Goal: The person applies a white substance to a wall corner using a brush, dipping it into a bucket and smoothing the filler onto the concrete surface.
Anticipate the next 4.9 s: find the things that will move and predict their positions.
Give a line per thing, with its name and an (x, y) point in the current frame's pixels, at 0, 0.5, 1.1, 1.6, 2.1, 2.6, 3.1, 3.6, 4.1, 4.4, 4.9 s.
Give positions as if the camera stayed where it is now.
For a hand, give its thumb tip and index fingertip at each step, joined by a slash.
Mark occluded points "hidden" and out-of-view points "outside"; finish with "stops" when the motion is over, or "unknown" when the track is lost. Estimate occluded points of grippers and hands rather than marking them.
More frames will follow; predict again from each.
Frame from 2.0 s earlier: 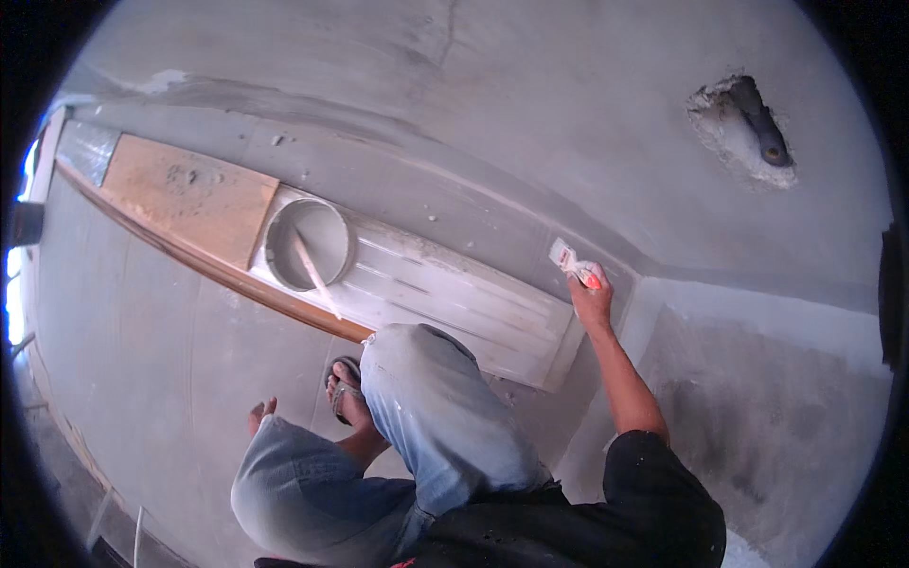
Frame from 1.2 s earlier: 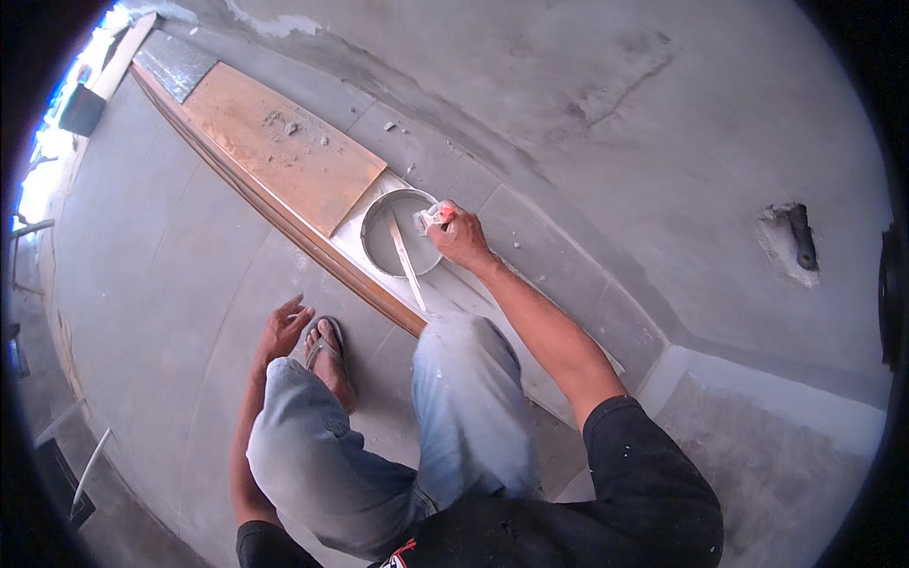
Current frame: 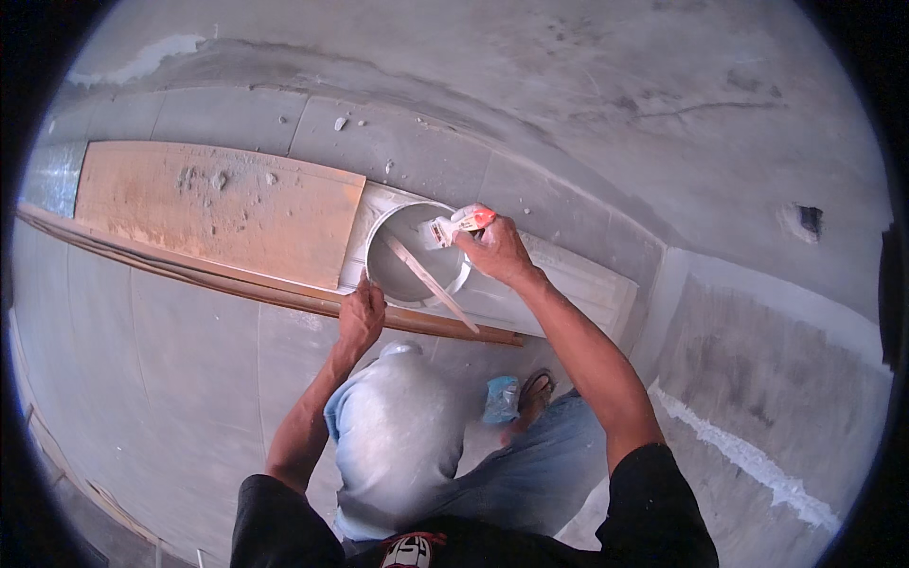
paintbrush with red-tipped handle: (457, 223) (411, 196) (336, 186) (324, 189) (320, 187) (345, 189) (352, 194) (405, 181) (496, 155) (457, 134) (503, 165)
white bucket of gray filler: (418, 254) (363, 219) (298, 215) (291, 230) stops
wooden stirring stick: (430, 283) (379, 254) (323, 238) (323, 252) stops
left hand: (377, 286)/(376, 276) (316, 260)/(313, 241) (274, 263)/(281, 273) (247, 299)/(247, 295) (176, 313)/(163, 298) (177, 246)/(169, 236) (174, 246)/(168, 238) (177, 252)/(172, 246) (172, 264)/(165, 254) (168, 274)/(165, 267) (167, 274)/(162, 271)
right hand: (459, 235)/(463, 227) (411, 209)/(416, 194) (338, 196)/(346, 189) (326, 202)/(336, 191) (324, 194)/(331, 182) (366, 172)/(361, 189) (379, 176)/(371, 189) (439, 187)/(428, 190) (502, 170)/(506, 165) (455, 145)/(467, 142) (492, 173)/(503, 167)

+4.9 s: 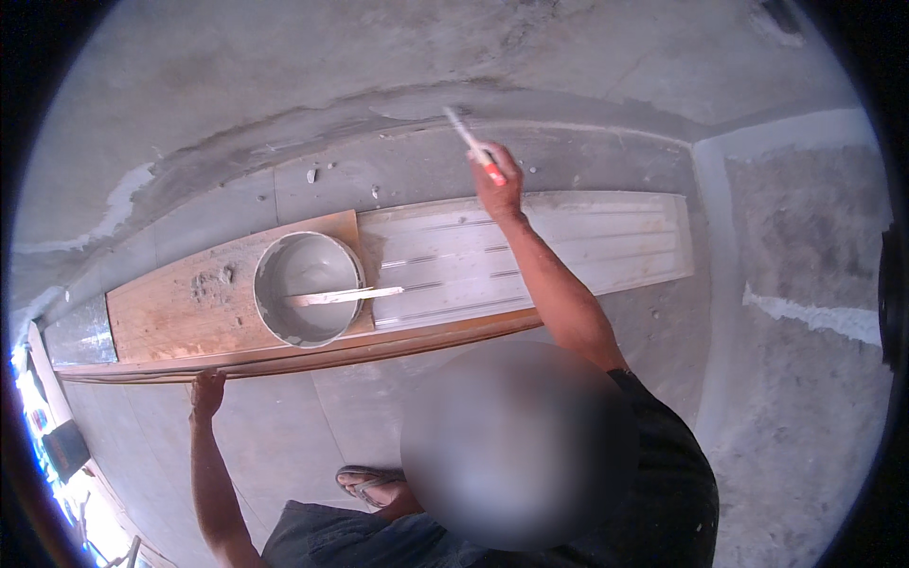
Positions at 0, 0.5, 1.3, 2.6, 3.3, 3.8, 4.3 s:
paintbrush with red-tipped handle: (474, 145) (496, 135) (465, 151) (466, 142) (472, 153) (522, 139) (498, 147)
right hand: (468, 157)/(475, 146) (497, 150)/(491, 131) (473, 164)/(458, 147) (478, 158)/(462, 143) (481, 169)/(467, 150) (528, 156)/(520, 139) (508, 166)/(498, 148)

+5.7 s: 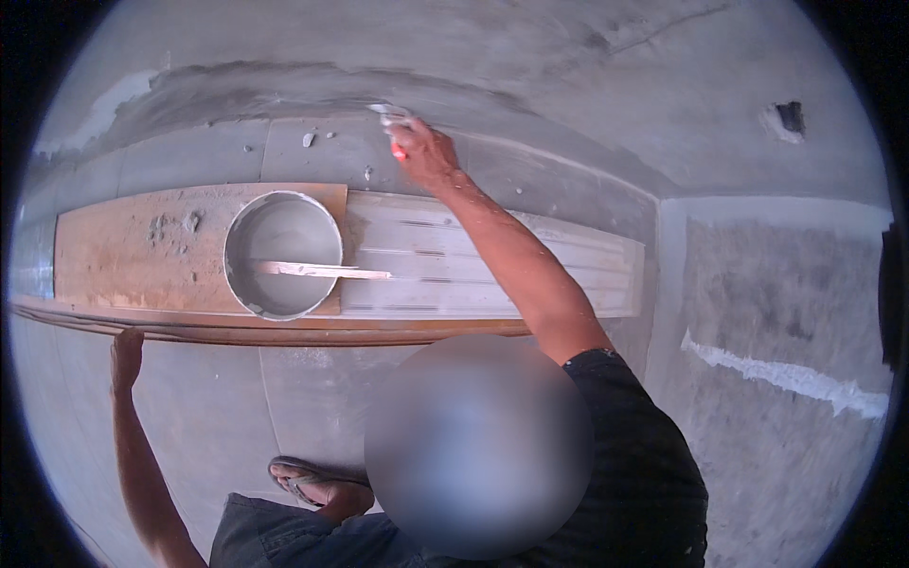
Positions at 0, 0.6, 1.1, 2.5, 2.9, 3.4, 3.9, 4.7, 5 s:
paintbrush with red-tipped handle: (392, 129) (373, 139) (366, 131) (415, 133) (527, 160) (336, 120) (371, 127) (403, 143) (445, 161)
left hand: (141, 333)/(139, 336) (143, 333)/(141, 335) (139, 330)/(137, 333) (138, 329)/(136, 324) (139, 340)/(137, 339) (141, 347)/(139, 349) (138, 339)/(136, 339) (135, 322)/(131, 321) (156, 356)/(134, 340)
right hand: (401, 151)/(393, 134) (382, 157)/(370, 142) (375, 151)/(361, 133) (408, 148)/(413, 128) (519, 171)/(526, 160) (339, 140)/(332, 122) (379, 158)/(375, 141) (401, 163)/(406, 145) (443, 176)/(445, 162)

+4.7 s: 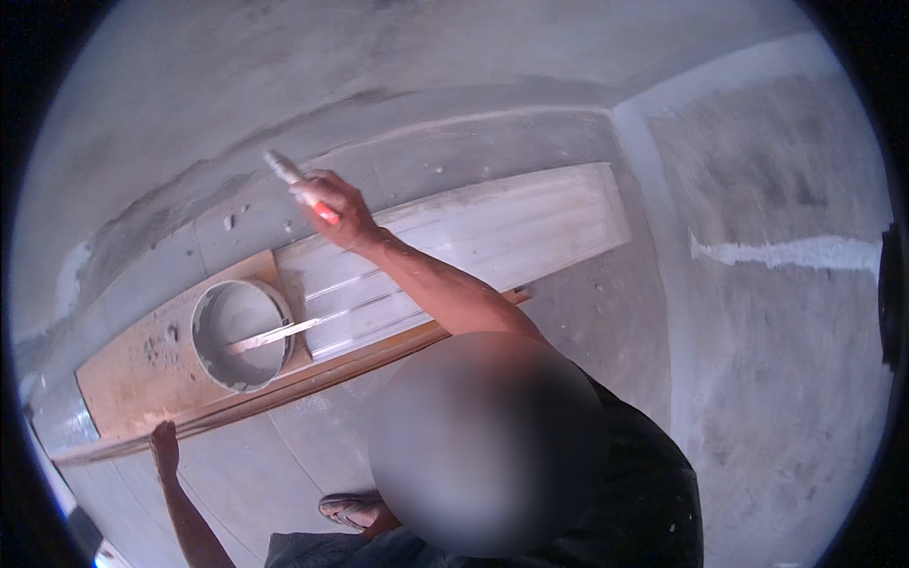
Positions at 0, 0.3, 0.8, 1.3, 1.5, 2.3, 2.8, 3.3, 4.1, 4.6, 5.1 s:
paintbrush with red-tipped handle: (301, 186) (344, 184) (243, 183) (238, 187) (241, 185) (238, 202) (222, 216) (225, 208) stops
left hand: (172, 426)/(169, 426) (198, 447)/(177, 440) (259, 440)/(217, 450) stops
right hand: (310, 203)/(303, 187) (350, 198)/(343, 186) (260, 192)/(245, 184) (250, 192)/(235, 189) (256, 190)/(240, 185) (253, 207)/(232, 202) (242, 219)/(221, 215) (244, 212)/(226, 209) stops

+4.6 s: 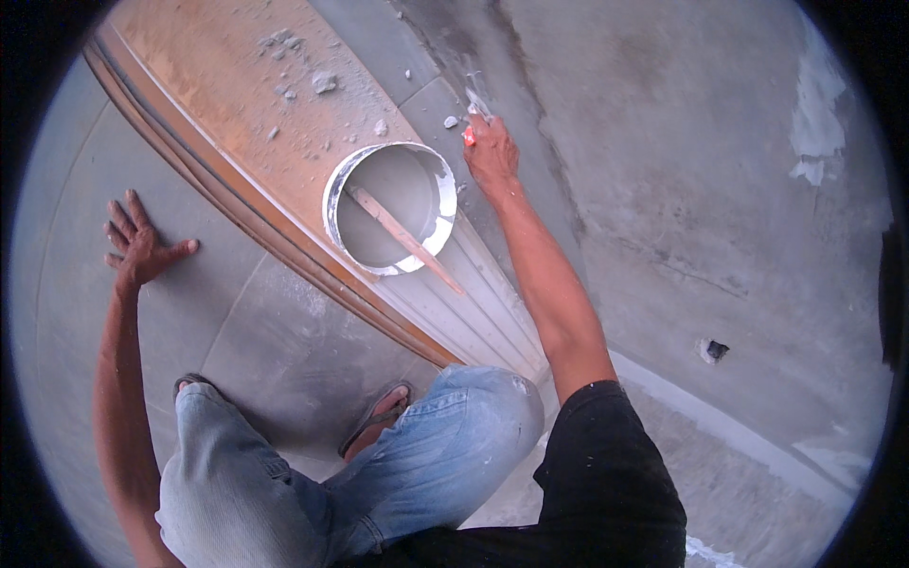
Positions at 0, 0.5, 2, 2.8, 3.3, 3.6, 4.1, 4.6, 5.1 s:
paintbrush with red-tipped handle: (473, 118) (471, 117) (469, 126) (472, 133) (499, 171) (486, 145) (493, 88) (478, 89) (473, 93)
right hand: (472, 139)/(471, 118) (468, 140)/(469, 121) (469, 147)/(467, 125) (467, 155)/(468, 138) (494, 188)/(494, 171) (481, 163)/(483, 146) (489, 95)/(494, 81) (477, 100)/(482, 85) (475, 108)/(481, 92)

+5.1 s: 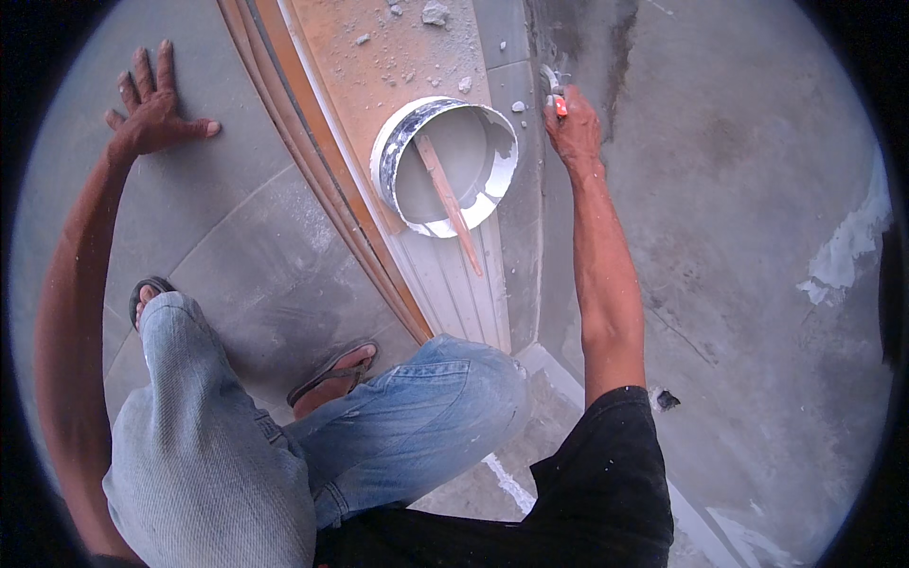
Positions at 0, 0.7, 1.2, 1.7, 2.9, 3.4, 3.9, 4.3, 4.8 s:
paintbrush with red-tipped handle: (555, 92) (552, 95) (551, 101) (552, 107) (554, 133) (556, 147) (557, 160) (572, 97) (563, 83)
right hand: (551, 106)/(563, 95) (546, 111)/(559, 99) (546, 115)/(559, 105) (547, 121)/(560, 114) (550, 147)/(561, 138) (551, 160)/(564, 153) (551, 171)/(563, 160) (566, 105)/(572, 94) (558, 90)/(567, 81)

